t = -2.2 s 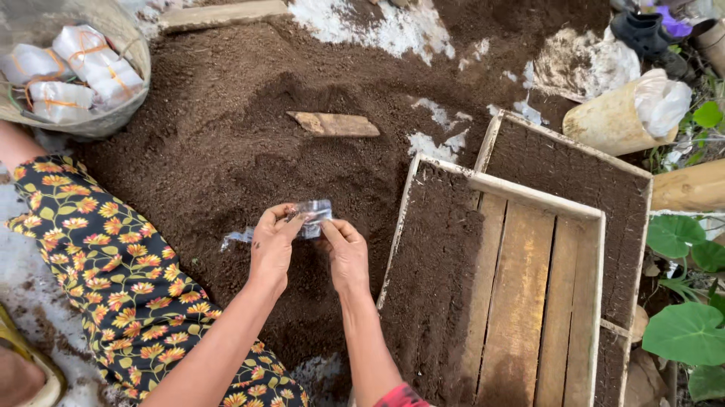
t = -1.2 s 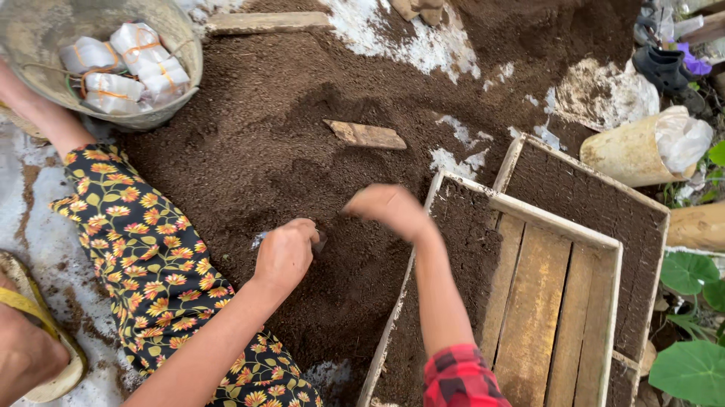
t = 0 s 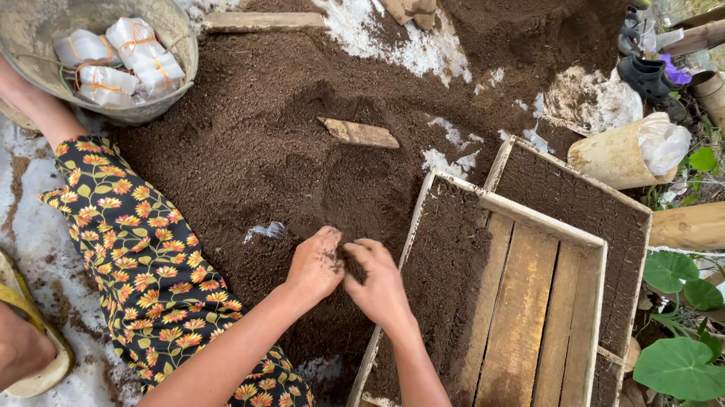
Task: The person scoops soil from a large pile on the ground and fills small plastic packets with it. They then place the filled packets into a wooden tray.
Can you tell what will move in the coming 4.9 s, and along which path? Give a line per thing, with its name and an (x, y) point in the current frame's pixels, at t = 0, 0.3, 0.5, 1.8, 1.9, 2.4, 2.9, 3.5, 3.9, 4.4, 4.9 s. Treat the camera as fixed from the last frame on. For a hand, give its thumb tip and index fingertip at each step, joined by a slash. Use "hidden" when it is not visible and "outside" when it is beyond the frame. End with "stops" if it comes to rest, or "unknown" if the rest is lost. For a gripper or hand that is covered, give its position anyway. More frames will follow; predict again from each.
small clear plastic packet: (343, 258) (331, 246) (331, 245) (396, 237) (473, 221) hidden hidden hidden hidden hidden hidden
small clear plastic packet: hidden hidden hidden hidden hidden hidden hidden hidden (286, 230) (308, 237) (311, 230)
short dark filling tube: hidden (328, 239) (330, 240) hidden hidden (271, 240) (264, 234) (269, 232) (272, 231) hidden hidden
left hand: (337, 258)/(341, 247) (316, 241)/(311, 241) (317, 238)/(314, 243) (354, 250)/(345, 240) (326, 229)/(321, 216) (274, 244)/(276, 234) (270, 232)/(275, 224) (276, 238)/(284, 225) (270, 238)/(282, 227) (311, 229)/(297, 231) (305, 225)/(299, 238)
right hand: (346, 275)/(346, 250) (329, 256)/(339, 240) (348, 238)/(344, 243) (403, 245)/(400, 226) (468, 233)/(470, 216) (475, 224)/(473, 228) (293, 252)/(292, 225) (294, 238)/(286, 223) (289, 233)/(305, 238) (312, 238)/(326, 240) (325, 245)/(318, 235)

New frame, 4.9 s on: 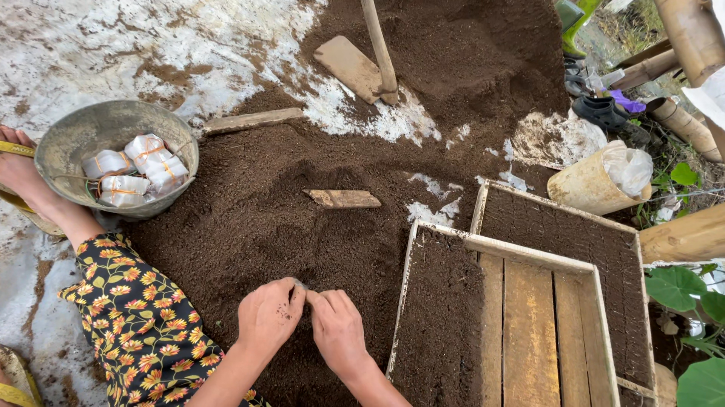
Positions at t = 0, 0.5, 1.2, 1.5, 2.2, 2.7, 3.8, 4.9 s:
small clear plastic packet: (302, 289) (313, 297) (324, 317) (316, 318) (299, 319) (310, 294) (434, 256) hidden
left hand: (297, 286)/(294, 299) (302, 290)/(305, 301) (316, 323)/(323, 315) (318, 325)/(313, 311) (295, 282)/(290, 294) (305, 294)/(298, 279) (286, 324)/(289, 309) (312, 285)/(308, 279)
right hand: (316, 301)/(308, 293) (349, 302)/(352, 287) (371, 274)/(356, 267) (372, 267)/(362, 255) (338, 272)/(342, 265) (322, 309)/(313, 288) (434, 267)/(425, 256) (333, 294)/(333, 293)

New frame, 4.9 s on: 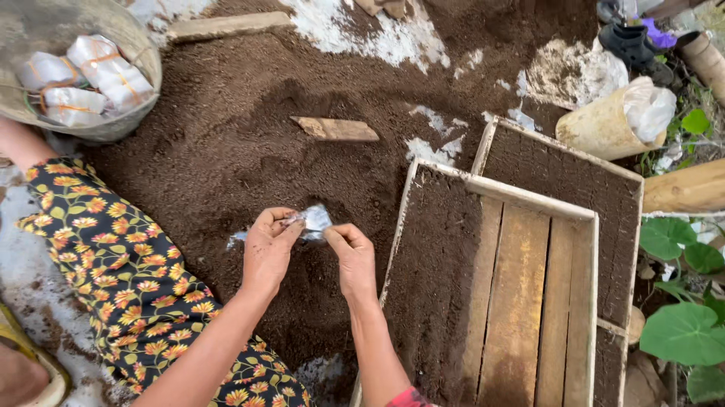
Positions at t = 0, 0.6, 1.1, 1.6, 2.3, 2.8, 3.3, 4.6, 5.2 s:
small clear plastic packet: (314, 219) (313, 238) (307, 253) (312, 249) (319, 244) (316, 243) (312, 242) hidden hidden
stack of flat clear plastic packets: (237, 239) (237, 239) (237, 239) (237, 239) (237, 239) (237, 239) (237, 239) (237, 239) (256, 240)
short dark filling tube: hidden hidden hidden hidden (315, 239) (312, 239) (310, 239) hidden (255, 242)
left hand: (300, 222)/(297, 216) (306, 237)/(302, 242) (294, 240)/(309, 247) (316, 260)/(320, 250) (310, 251)/(305, 237) (301, 239)/(297, 249) (302, 243)/(295, 239) (234, 234)/(228, 222) (256, 248)/(258, 233)
right hand: (324, 232)/(324, 231) (327, 255)/(316, 244) (363, 167)/(369, 170) (376, 197)/(350, 189) (317, 261)/(317, 249) (356, 219)/(341, 212) (318, 223)/(321, 210) (466, 196)/(464, 198) (264, 259)/(268, 228)

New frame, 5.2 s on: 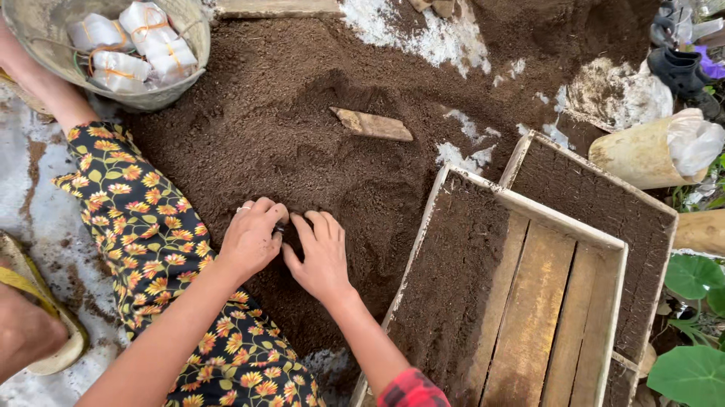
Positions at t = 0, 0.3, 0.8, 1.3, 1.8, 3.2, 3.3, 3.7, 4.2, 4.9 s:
small clear plastic packet: hidden hidden (289, 228) (306, 229) (331, 237) (307, 245) (311, 247) (345, 259) (341, 253) (335, 244)
short dark filling tube: (279, 228) (273, 229) hidden hidden hidden hidden hidden (345, 253) (340, 248) (334, 241)
left hand: (279, 235)/(283, 220) (278, 233)/(281, 225) (286, 232)/(289, 224) (285, 231)/(288, 223) (324, 238)/(320, 243) (291, 233)/(309, 241) (295, 234)/(313, 242) (335, 255)/(348, 252) (340, 268)/(338, 241) (326, 236)/(319, 244)
right hand: (287, 247)/(294, 217) (315, 243)/(319, 225) (297, 232)/(306, 233) (309, 236)/(319, 238) (341, 240)/(349, 239) (384, 157)/(395, 159) (350, 160)/(362, 158) (391, 195)/(363, 192) (375, 245)/(374, 234) (365, 235)/(357, 240)

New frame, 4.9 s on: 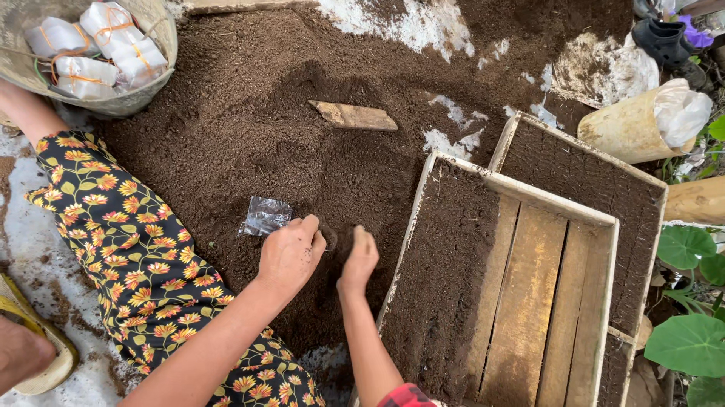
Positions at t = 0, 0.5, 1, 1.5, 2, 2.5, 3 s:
small clear plastic packet: (326, 239) (322, 255) (340, 253) (458, 214) hidden hidden hidden
short dark filling tube: (325, 236) (321, 253) (324, 257) (328, 262) (331, 267) (282, 275) (361, 265)
left hand: (317, 231)/(310, 240) (316, 250)/(311, 240) (329, 250)/(322, 255) (384, 239)/(374, 212) (328, 236)/(340, 251) (285, 244)/(290, 255) (361, 237)/(371, 249)
right hand: (357, 228)/(349, 234) (350, 246)/(345, 225) (341, 263)/(344, 236) (463, 225)/(460, 208) (499, 188)/(494, 184) (491, 190)/(478, 194) (480, 201)/(477, 187)

